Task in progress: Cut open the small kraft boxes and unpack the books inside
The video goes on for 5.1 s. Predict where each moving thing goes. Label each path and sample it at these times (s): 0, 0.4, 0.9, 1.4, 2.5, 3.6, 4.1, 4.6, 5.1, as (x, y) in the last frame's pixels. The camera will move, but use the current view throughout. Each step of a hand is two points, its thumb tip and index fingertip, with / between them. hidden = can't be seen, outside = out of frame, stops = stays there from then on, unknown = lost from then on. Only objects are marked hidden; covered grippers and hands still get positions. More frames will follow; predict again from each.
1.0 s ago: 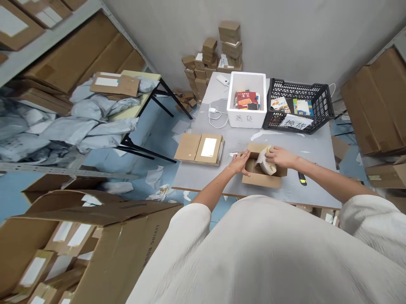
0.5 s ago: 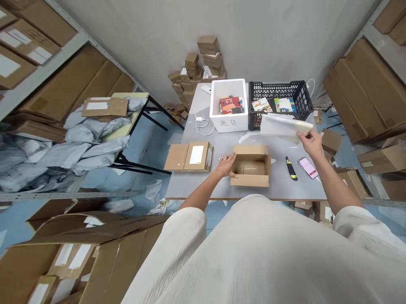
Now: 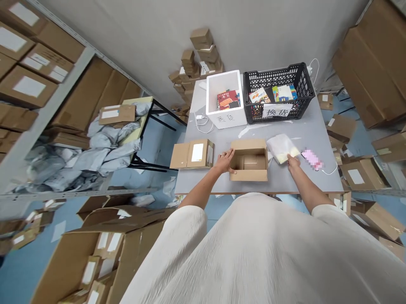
open kraft box: (249, 161) (249, 161) (247, 160) (246, 155) (231, 138) stops
colorful book with yellow band: (283, 140) (283, 153) (280, 152) (280, 152) (280, 152) (282, 152) stops
white translucent wrapping sheet: (281, 138) (282, 151) (278, 150) (278, 150) (278, 150) (284, 149) (284, 149) (286, 147) (277, 150)
left hand: (235, 174)/(235, 150) (236, 174)/(236, 151) (228, 165)/(218, 150) (232, 171)/(231, 154) (222, 149)/(217, 137) (267, 164)/(270, 158) (272, 169)/(274, 164) (272, 168)/(274, 162) (267, 165)/(271, 159)

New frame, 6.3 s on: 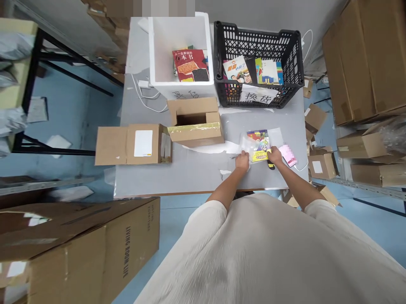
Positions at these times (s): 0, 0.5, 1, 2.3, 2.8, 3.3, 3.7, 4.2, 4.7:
white translucent wrapping sheet: (247, 145) (245, 146) (230, 159) (186, 96) (194, 118) (197, 124) (199, 125) (195, 120) (195, 120)
left hand: (246, 160)/(248, 157) (244, 159)/(245, 156) (214, 168)/(218, 165) (173, 115)/(175, 107) (187, 126)/(194, 120) (190, 131)/(196, 130) (190, 128)/(195, 125) (198, 138)/(207, 128) (233, 156)/(240, 150)

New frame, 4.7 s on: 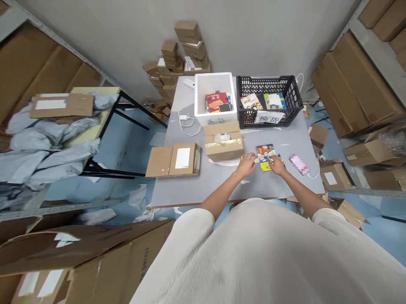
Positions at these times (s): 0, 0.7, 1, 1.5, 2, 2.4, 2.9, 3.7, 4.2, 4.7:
colorful book with yellow band: (266, 157) (266, 156) (264, 158) (264, 159) (263, 173) (260, 170) (260, 171) (266, 168) (252, 172) (253, 172)
left hand: (253, 163)/(258, 158) (268, 176)/(266, 167) (265, 179)/(263, 169) (261, 162)/(263, 154) (255, 170)/(257, 170) (257, 176)/(255, 172) (255, 183)/(257, 174) (260, 170)/(263, 166) (248, 177)/(242, 169) unknown
right hand: (270, 162)/(268, 157) (274, 169)/(273, 163) (272, 168)/(272, 162) (276, 157)/(272, 155) (269, 162)/(265, 157) (270, 174)/(269, 170) (268, 174)/(267, 173) (269, 169)/(269, 170) (263, 176)/(260, 174) (261, 176)/(260, 175)

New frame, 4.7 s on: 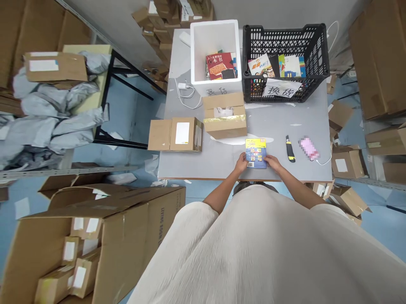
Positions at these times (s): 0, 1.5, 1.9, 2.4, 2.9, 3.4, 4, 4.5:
colorful book with yellow band: (256, 153) (256, 150) (259, 151) (263, 133) (244, 113) (230, 87) (224, 70) (224, 70)
right hand: (263, 158)/(263, 157) (263, 161)/(261, 158) (268, 160)/(268, 158) (272, 147)/(270, 142) (250, 127)/(251, 123) (230, 100)/(234, 96) (238, 105)/(239, 102) (243, 127)/(244, 122)

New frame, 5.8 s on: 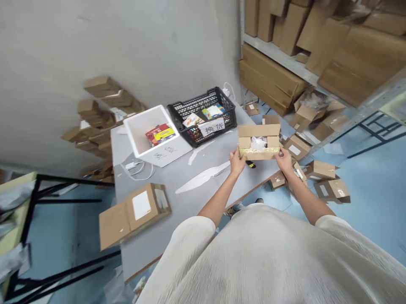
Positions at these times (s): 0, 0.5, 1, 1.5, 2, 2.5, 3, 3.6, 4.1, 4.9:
open kraft box: (259, 143) (297, 146) (301, 145) (301, 145) hidden hidden hidden hidden hidden hidden
sealed kraft box with white labels: (147, 206) (147, 206) (147, 206) (147, 206) (147, 206) (149, 204) (155, 201) (171, 201) (205, 181) (218, 176)
left hand: (244, 156)/(241, 146) (280, 149)/(280, 136) (269, 154)/(271, 145) (245, 163)/(245, 155) (211, 182)/(208, 174) (160, 216)/(156, 208) (148, 226)/(144, 217) (169, 222)/(163, 214) (203, 199)/(196, 189) (215, 192)/(210, 192)
right hand: (275, 154)/(276, 147) (312, 160)/(317, 154) (298, 158)/(296, 154) (269, 157)/(267, 155) (233, 168)/(231, 165) (186, 196)/(184, 194) (168, 213)/(167, 206) (180, 209)/(183, 201) (211, 193)/(217, 184) (217, 168)/(214, 162)

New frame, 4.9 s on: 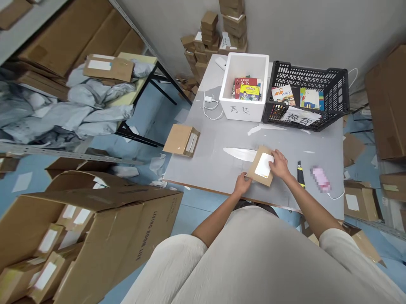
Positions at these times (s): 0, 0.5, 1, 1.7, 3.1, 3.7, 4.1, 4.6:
sealed kraft box with white labels: (263, 166) (263, 162) (261, 158) (262, 159) (265, 166) (266, 165) (263, 162) (246, 153)
left hand: (252, 178)/(247, 173) (250, 169)/(246, 162) (247, 166)/(243, 155) (250, 156)/(246, 145) (255, 162)/(248, 150) (253, 166)/(247, 158) (253, 165)/(253, 157) (236, 154)/(233, 151)
right hand: (270, 162)/(271, 153) (275, 155)/(279, 149) (278, 163)/(278, 167) (276, 159)/(281, 152) (279, 168)/(286, 160) (282, 169)/(283, 166) (283, 166)/(280, 162) (254, 160)/(258, 152)

